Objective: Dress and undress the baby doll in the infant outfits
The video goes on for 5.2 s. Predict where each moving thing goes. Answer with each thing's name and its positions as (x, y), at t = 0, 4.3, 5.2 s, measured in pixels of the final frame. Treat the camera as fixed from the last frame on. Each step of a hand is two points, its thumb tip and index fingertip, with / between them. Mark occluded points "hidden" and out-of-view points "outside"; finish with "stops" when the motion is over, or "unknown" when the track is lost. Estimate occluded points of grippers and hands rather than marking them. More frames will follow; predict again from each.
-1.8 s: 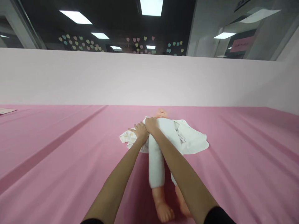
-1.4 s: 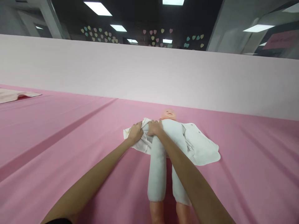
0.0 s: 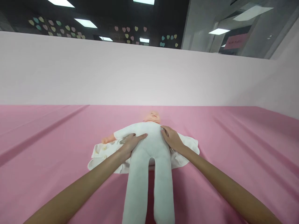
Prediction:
baby doll with white cloth body: (150, 142) (12, 192) (12, 192)
cream buttoned baby shirt: (119, 159) outside outside

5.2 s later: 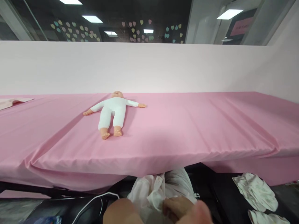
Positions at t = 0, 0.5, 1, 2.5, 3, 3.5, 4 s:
cream buttoned baby shirt: (150, 193) (148, 194) (152, 190) (160, 189) (156, 158) (164, 168) (175, 182)

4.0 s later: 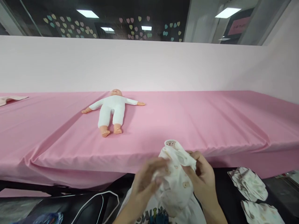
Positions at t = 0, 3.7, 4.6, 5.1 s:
cream buttoned baby shirt: (175, 174) (257, 192) stops
floral print baby shirt: (262, 213) (254, 98) (194, 117) (195, 116)
floral print baby pants: hidden (248, 110) (192, 125) (194, 121)
left hand: (163, 179)/(162, 155) (185, 190)/(190, 193) (179, 186)/(183, 188) (179, 186)/(183, 188)
right hand: (183, 162)/(190, 167) (227, 125)/(222, 119) (199, 129)/(195, 125) (200, 130)/(195, 125)

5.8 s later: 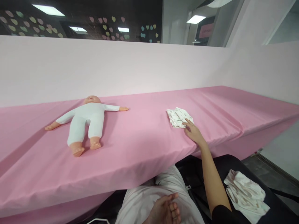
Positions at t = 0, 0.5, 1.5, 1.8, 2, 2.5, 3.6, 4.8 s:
floral print baby shirt: (179, 116) (179, 99) (135, 95) (137, 100) (136, 96) (136, 93) (132, 92) (124, 75)
left hand: (174, 196)/(178, 197) (156, 97)/(150, 90) (140, 93)/(135, 81) (140, 95)/(135, 86) (139, 91)/(137, 89) (131, 86)/(136, 86) (128, 89)/(130, 87) (112, 83)/(110, 89)
right hand: (186, 129)/(181, 125) (172, 77)/(170, 72) (135, 86)/(132, 85) (136, 91)/(135, 90) (136, 87)/(133, 87) (138, 85)/(135, 87) (138, 95)/(136, 96) (162, 80)/(161, 78)

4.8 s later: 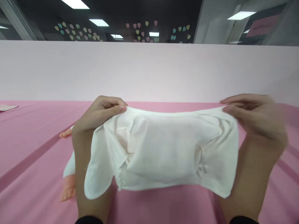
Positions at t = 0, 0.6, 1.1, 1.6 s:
baby doll with white cloth body: (70, 167) (70, 167) (105, 126) (114, 117)
floral print baby shirt: (164, 149) (159, 145) (159, 142) (159, 142)
left hand: (130, 106)/(126, 114) (138, 123)/(138, 122) (109, 117)/(102, 115) (112, 110)/(102, 109)
right hand: (218, 107)/(216, 101) (175, 126)/(174, 125) (130, 122)/(131, 124) (126, 116)/(128, 114)

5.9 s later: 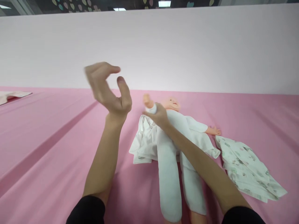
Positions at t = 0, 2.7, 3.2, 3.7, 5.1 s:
baby doll with white cloth body: (175, 137) (167, 134) (164, 135) (165, 139) (163, 138)
floral print baby shirt: (152, 141) (150, 127) (144, 131) (149, 125) (154, 140)
left hand: (120, 77)/(124, 72) (167, 112)/(174, 107) (155, 110)/(158, 102) (170, 116)/(179, 112) (164, 124)/(172, 119)
right hand: (143, 113)/(150, 111) (173, 110)/(172, 114) (168, 118)/(169, 119) (167, 120)/(171, 121) (167, 118)/(167, 120)

